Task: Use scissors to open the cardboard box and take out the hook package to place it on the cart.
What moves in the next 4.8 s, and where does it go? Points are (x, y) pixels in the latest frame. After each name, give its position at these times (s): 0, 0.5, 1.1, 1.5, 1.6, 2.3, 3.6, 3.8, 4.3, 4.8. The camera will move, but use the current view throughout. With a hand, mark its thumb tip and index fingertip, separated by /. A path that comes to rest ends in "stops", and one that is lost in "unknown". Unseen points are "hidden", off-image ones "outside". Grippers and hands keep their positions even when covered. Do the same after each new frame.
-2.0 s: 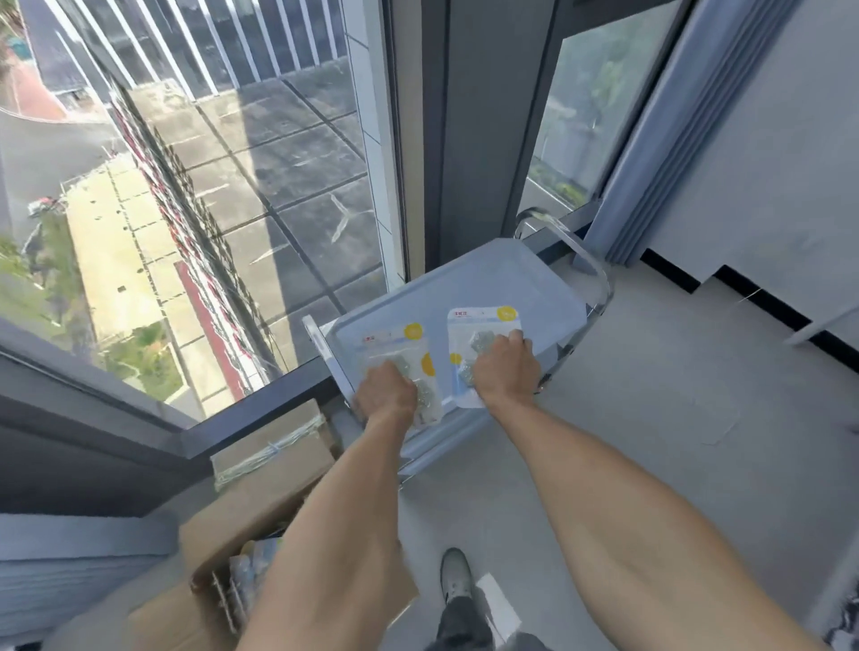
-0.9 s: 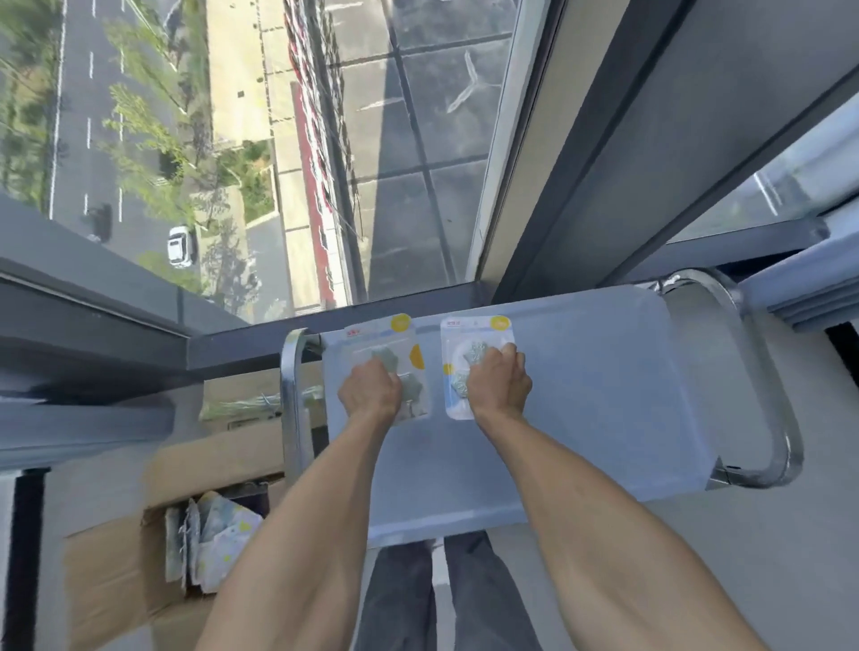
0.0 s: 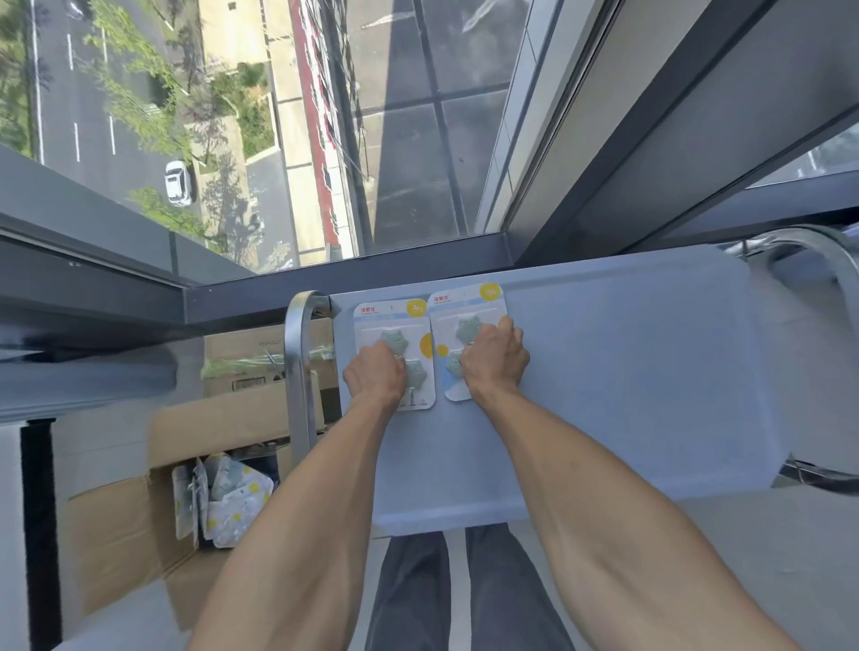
left hand: (391, 355)/(384, 362) (392, 351)/(382, 358) (389, 353)/(385, 356) (424, 370)/(403, 321) (421, 370)/(401, 323) (422, 371)/(400, 322) (210, 567)/(198, 534) outside/(162, 636) (75, 628)/(84, 620) (178, 520)/(186, 514)
right hand: (484, 346)/(487, 338) (479, 342)/(476, 339) (475, 345)/(471, 341) (445, 361)/(445, 313) (447, 361)/(446, 314) (450, 360)/(444, 314) (361, 566)/(362, 518) outside/(273, 646) (195, 617)/(196, 607) (253, 529)/(258, 522)

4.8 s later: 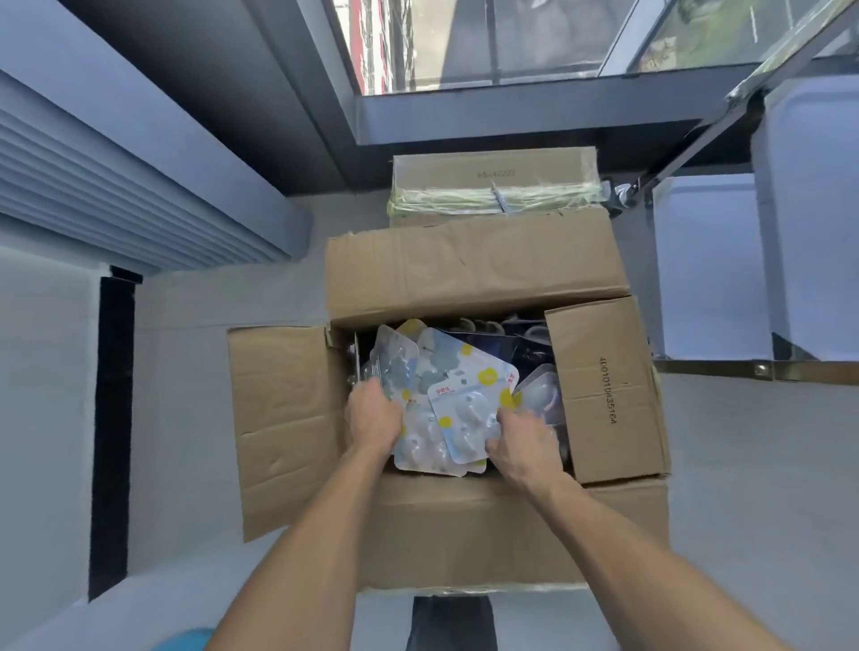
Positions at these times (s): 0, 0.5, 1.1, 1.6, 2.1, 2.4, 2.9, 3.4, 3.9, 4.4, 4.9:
white oval hook package: (427, 436) (427, 436) (426, 428) (428, 377) hidden hidden outside outside outside outside outside
white oval hook package: (470, 415) (468, 423) (482, 428) (541, 352) hidden outside outside outside outside outside outside
left hand: (381, 406)/(386, 401) (426, 451)/(410, 453) (444, 430)/(429, 438) (424, 386)/(423, 412) unknown
right hand: (501, 438)/(503, 429) (496, 440)/(501, 425) (485, 423)/(496, 430) (565, 343)/(576, 367) unknown

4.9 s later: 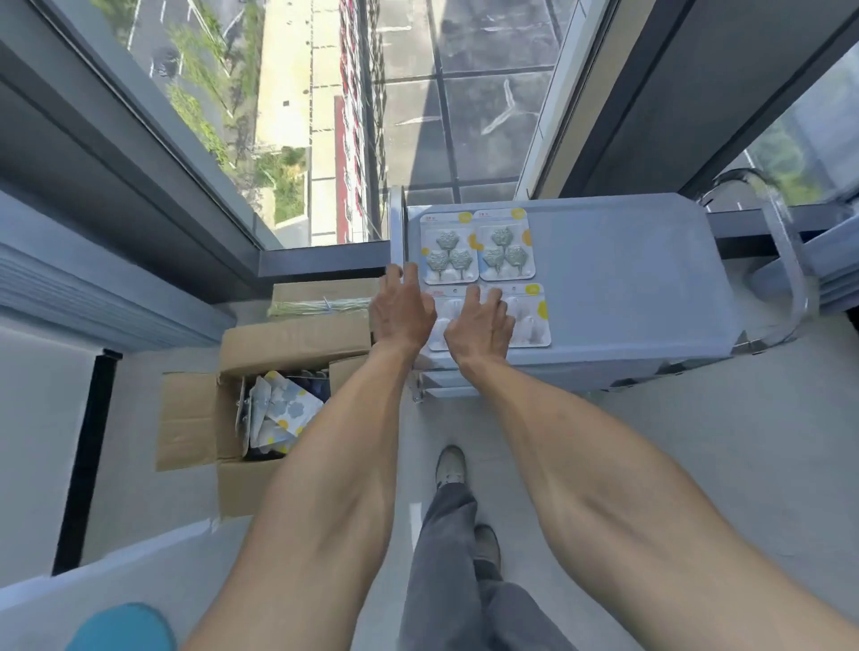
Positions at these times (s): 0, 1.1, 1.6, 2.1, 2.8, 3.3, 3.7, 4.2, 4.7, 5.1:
round gray-blue hook package: hidden (259, 393) (259, 397) (252, 403) (538, 254) (577, 311) (581, 317) (575, 300) (581, 304) (582, 306)
blue flower-shaped hook package: (291, 405) (289, 403) (301, 419) (294, 397) (670, 317) (645, 330) (636, 321) (639, 307) stops
left hand: (418, 297)/(411, 275) (247, 401)/(248, 400) (266, 389)/(266, 390) (244, 384)/(243, 393) (550, 207)/(534, 214) (595, 278)/(571, 278) (590, 311)/(576, 315) (573, 289)/(571, 297) (582, 296)/(579, 300) (545, 308)/(522, 296)
right hand: (464, 323)/(472, 296) (286, 401)/(284, 399) (292, 406)/(295, 406) (296, 380)/(302, 383) (700, 294)/(696, 298) (665, 314)/(659, 316) (645, 307)/(648, 298) (646, 294)/(641, 280) (639, 296)/(626, 283) (642, 297)/(630, 284)

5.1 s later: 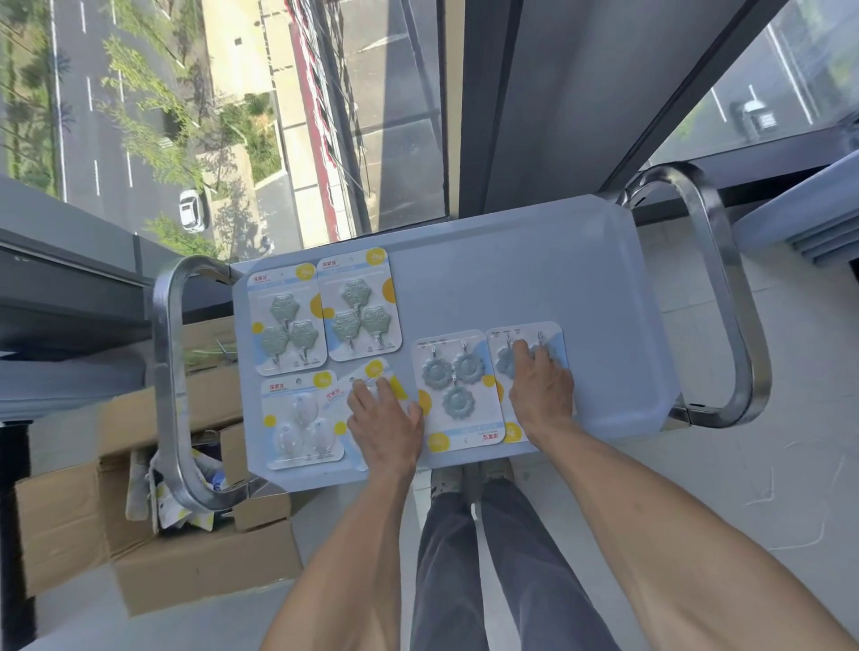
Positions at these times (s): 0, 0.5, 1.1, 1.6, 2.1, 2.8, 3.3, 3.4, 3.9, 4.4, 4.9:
round gray-blue hook package: (458, 391) (458, 391) (458, 391) (459, 387) (454, 377) (455, 386) (454, 373) stops
blue flower-shaped hook package: (532, 381) (535, 379) (538, 379) (537, 379) (532, 367) (531, 371) (532, 363) stops
left hand: (408, 401)/(381, 383) (430, 409)/(403, 379) (397, 434)/(403, 386) (477, 410)/(471, 367) (475, 400)/(466, 359) (456, 401)/(448, 361) (150, 503)/(122, 467) (16, 604)/outside outside (88, 533)/(97, 528) (132, 495)/(145, 489)
right hand: (536, 373)/(523, 350) (539, 369)/(530, 350) (540, 371)/(533, 348) (540, 374)/(541, 354) (539, 362)/(536, 346) (539, 373)/(536, 350) (252, 445)/(255, 401) (115, 522)/(117, 477) (71, 571)/(77, 567) (161, 529)/(171, 525) (152, 520)/(149, 519)

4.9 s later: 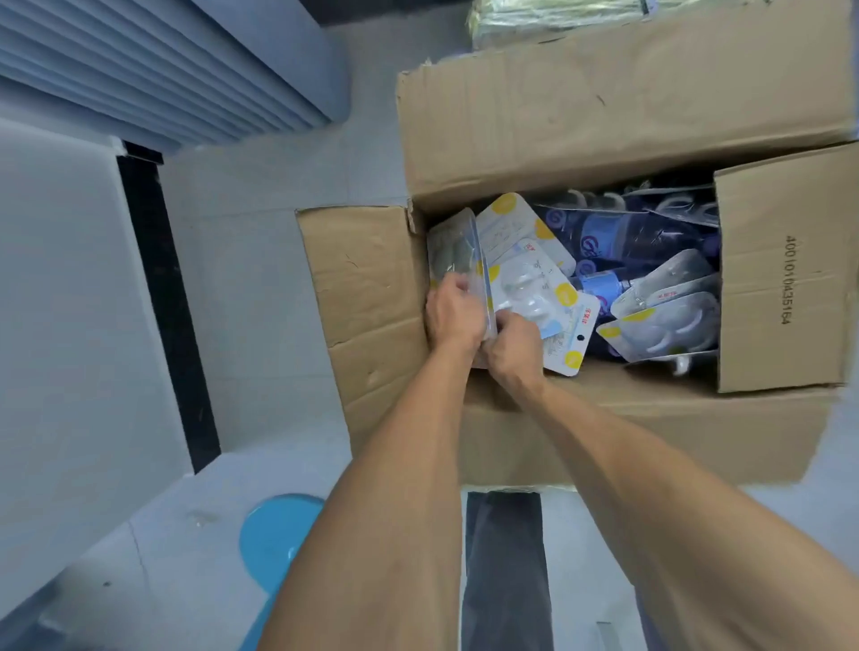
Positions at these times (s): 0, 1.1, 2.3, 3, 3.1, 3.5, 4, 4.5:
green star-shaped hook package: (459, 268) (486, 286) hidden hidden hidden hidden hidden hidden
left hand: (457, 293)/(466, 286) (481, 278)/(458, 284) unknown
right hand: (487, 345)/(488, 341) (599, 276)/(592, 277) unknown

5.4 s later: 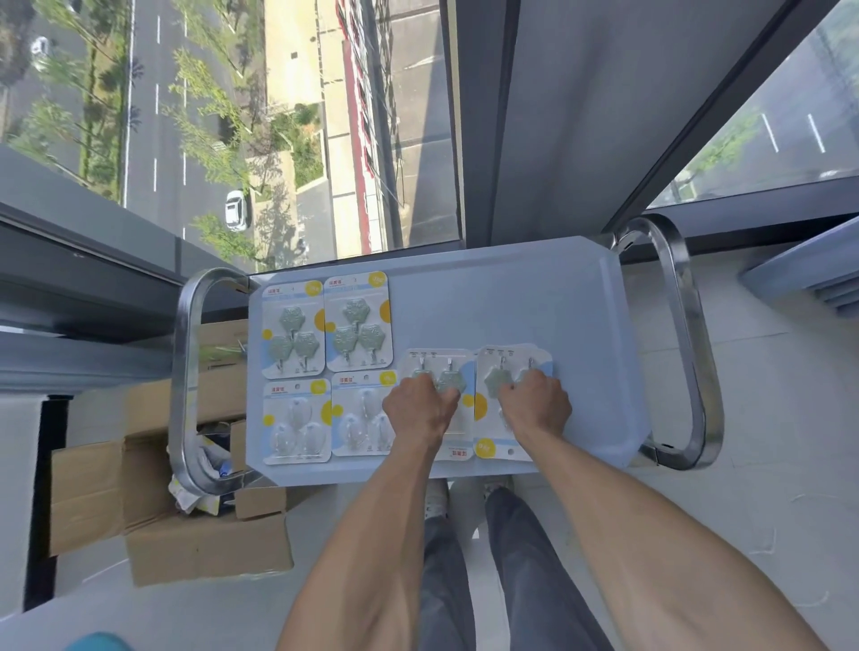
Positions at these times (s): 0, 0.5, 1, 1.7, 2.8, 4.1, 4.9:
white oval hook package: hidden (187, 484) (187, 484) (187, 484) (190, 474) (188, 492) (140, 481)
white oval hook package: hidden hidden hidden (230, 485) (230, 485) (219, 483) (179, 476)
left hand: (442, 388)/(427, 400) (332, 394)/(318, 381) (4, 590)/(20, 566) (69, 564)/(77, 563) (174, 488)/(178, 483) (178, 495)/(176, 499) (125, 490)/(125, 491)
right hand: (514, 381)/(525, 392) (436, 392)/(441, 376) (136, 548)/(138, 541) (138, 553)/(145, 550) (230, 505)/(231, 505) (215, 495)/(222, 498) (174, 485)/(182, 488)

